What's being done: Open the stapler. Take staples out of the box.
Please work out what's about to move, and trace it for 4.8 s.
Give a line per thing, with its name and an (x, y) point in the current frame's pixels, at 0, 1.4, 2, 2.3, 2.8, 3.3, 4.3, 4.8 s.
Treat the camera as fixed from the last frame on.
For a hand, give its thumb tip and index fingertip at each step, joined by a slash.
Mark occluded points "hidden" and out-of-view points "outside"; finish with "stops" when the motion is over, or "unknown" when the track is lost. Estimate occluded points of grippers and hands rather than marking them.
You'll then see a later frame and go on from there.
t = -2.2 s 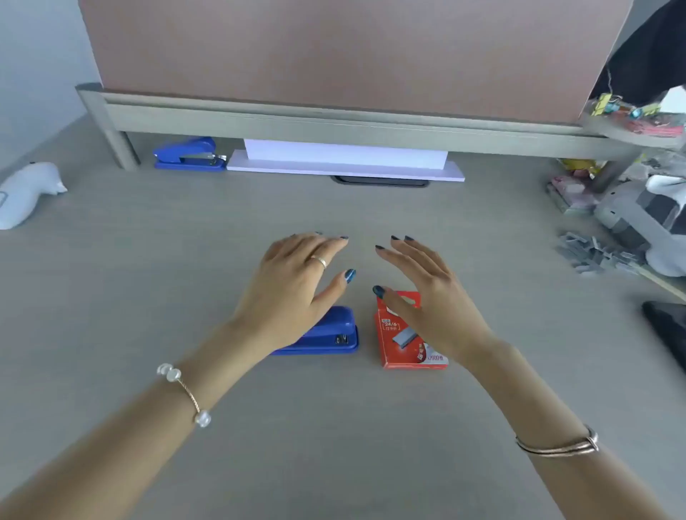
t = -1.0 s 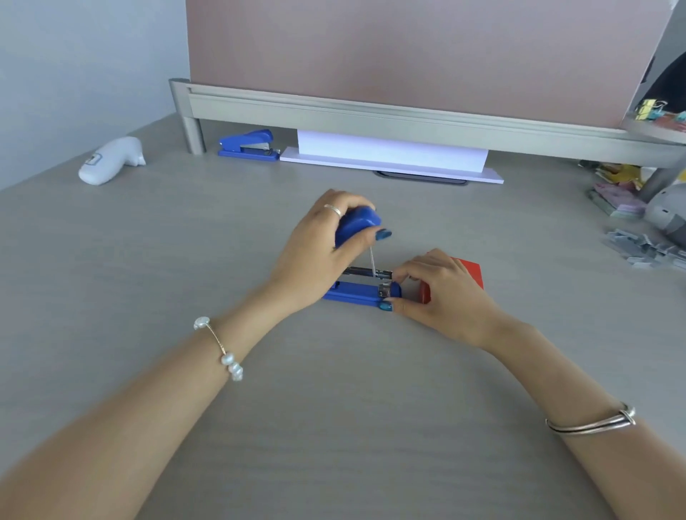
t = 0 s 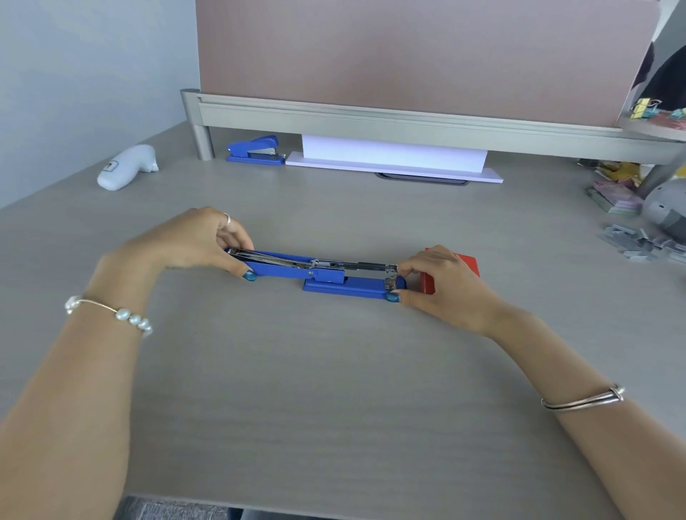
red staple box: (453, 271) (451, 279) (455, 284) (460, 280) (457, 288) (460, 288) (452, 288) (452, 292)
left hand: (257, 283)/(255, 263) (436, 284)/(437, 268) (434, 262)/(445, 256) (421, 268)/(456, 259) (447, 300)/(456, 292) (449, 295)/(459, 293) (440, 287)/(445, 273) (443, 291)/(448, 274)
right hand: (394, 293)/(394, 279) (457, 301)/(449, 276) (455, 304)/(447, 282) (454, 303)/(448, 279) (454, 307)/(448, 283) (455, 308)/(447, 284) stops

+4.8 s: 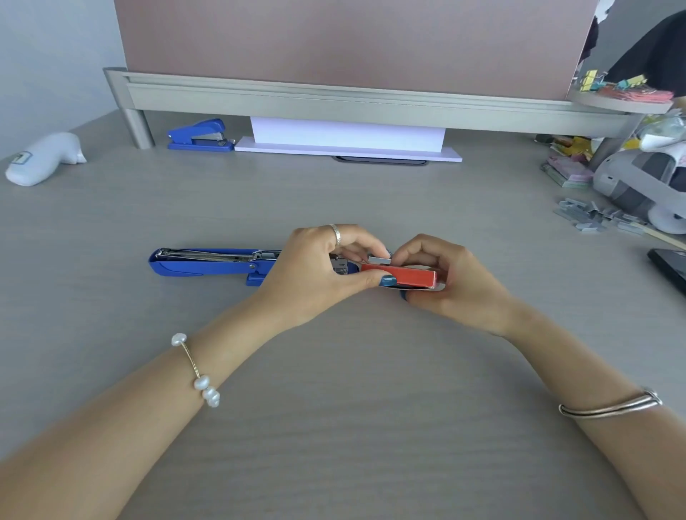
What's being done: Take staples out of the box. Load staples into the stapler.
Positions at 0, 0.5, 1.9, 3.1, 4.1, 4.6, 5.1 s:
blue stapler: (260, 265) (260, 265) (278, 266) (285, 269) (274, 267) (276, 261) (301, 257)
red staple box: (400, 277) (421, 259) (424, 251) stops
silver strip of staples: (379, 261) (335, 216) hidden hidden hidden hidden hidden
left hand: (390, 276)/(392, 257) (330, 225)/(342, 217) (295, 237)/(304, 229) (304, 252)/(307, 252) (190, 284)/(216, 241) (258, 202)/(254, 157) (324, 254)/(336, 225)
right hand: (409, 295)/(394, 273) (418, 279)/(420, 254) (348, 252)/(338, 251) (344, 252)/(336, 249) (345, 265)/(338, 242) (345, 265)/(338, 244) (363, 236)/(333, 213)

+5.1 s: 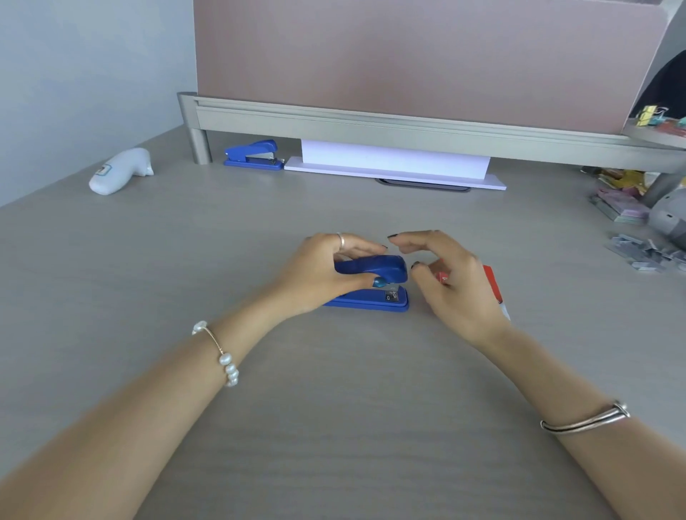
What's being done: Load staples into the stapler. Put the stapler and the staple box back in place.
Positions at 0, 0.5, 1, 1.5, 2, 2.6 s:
blue stapler: (359, 281) (358, 287) (360, 285) (363, 272) (360, 182) (360, 186)
red staple box: (485, 287) (485, 287) (472, 293) (462, 277) (437, 176) (425, 188)
left hand: (379, 279)/(393, 251) (367, 288)/(381, 261) (355, 292)/(375, 257) (358, 279)/(376, 248) (363, 189)/(369, 167) (364, 192)/(370, 171)
right hand: (419, 264)/(392, 240) (417, 271)/(389, 272) (464, 332)/(450, 276) (457, 313)/(445, 274) (427, 193)/(429, 176) (417, 210)/(417, 193)

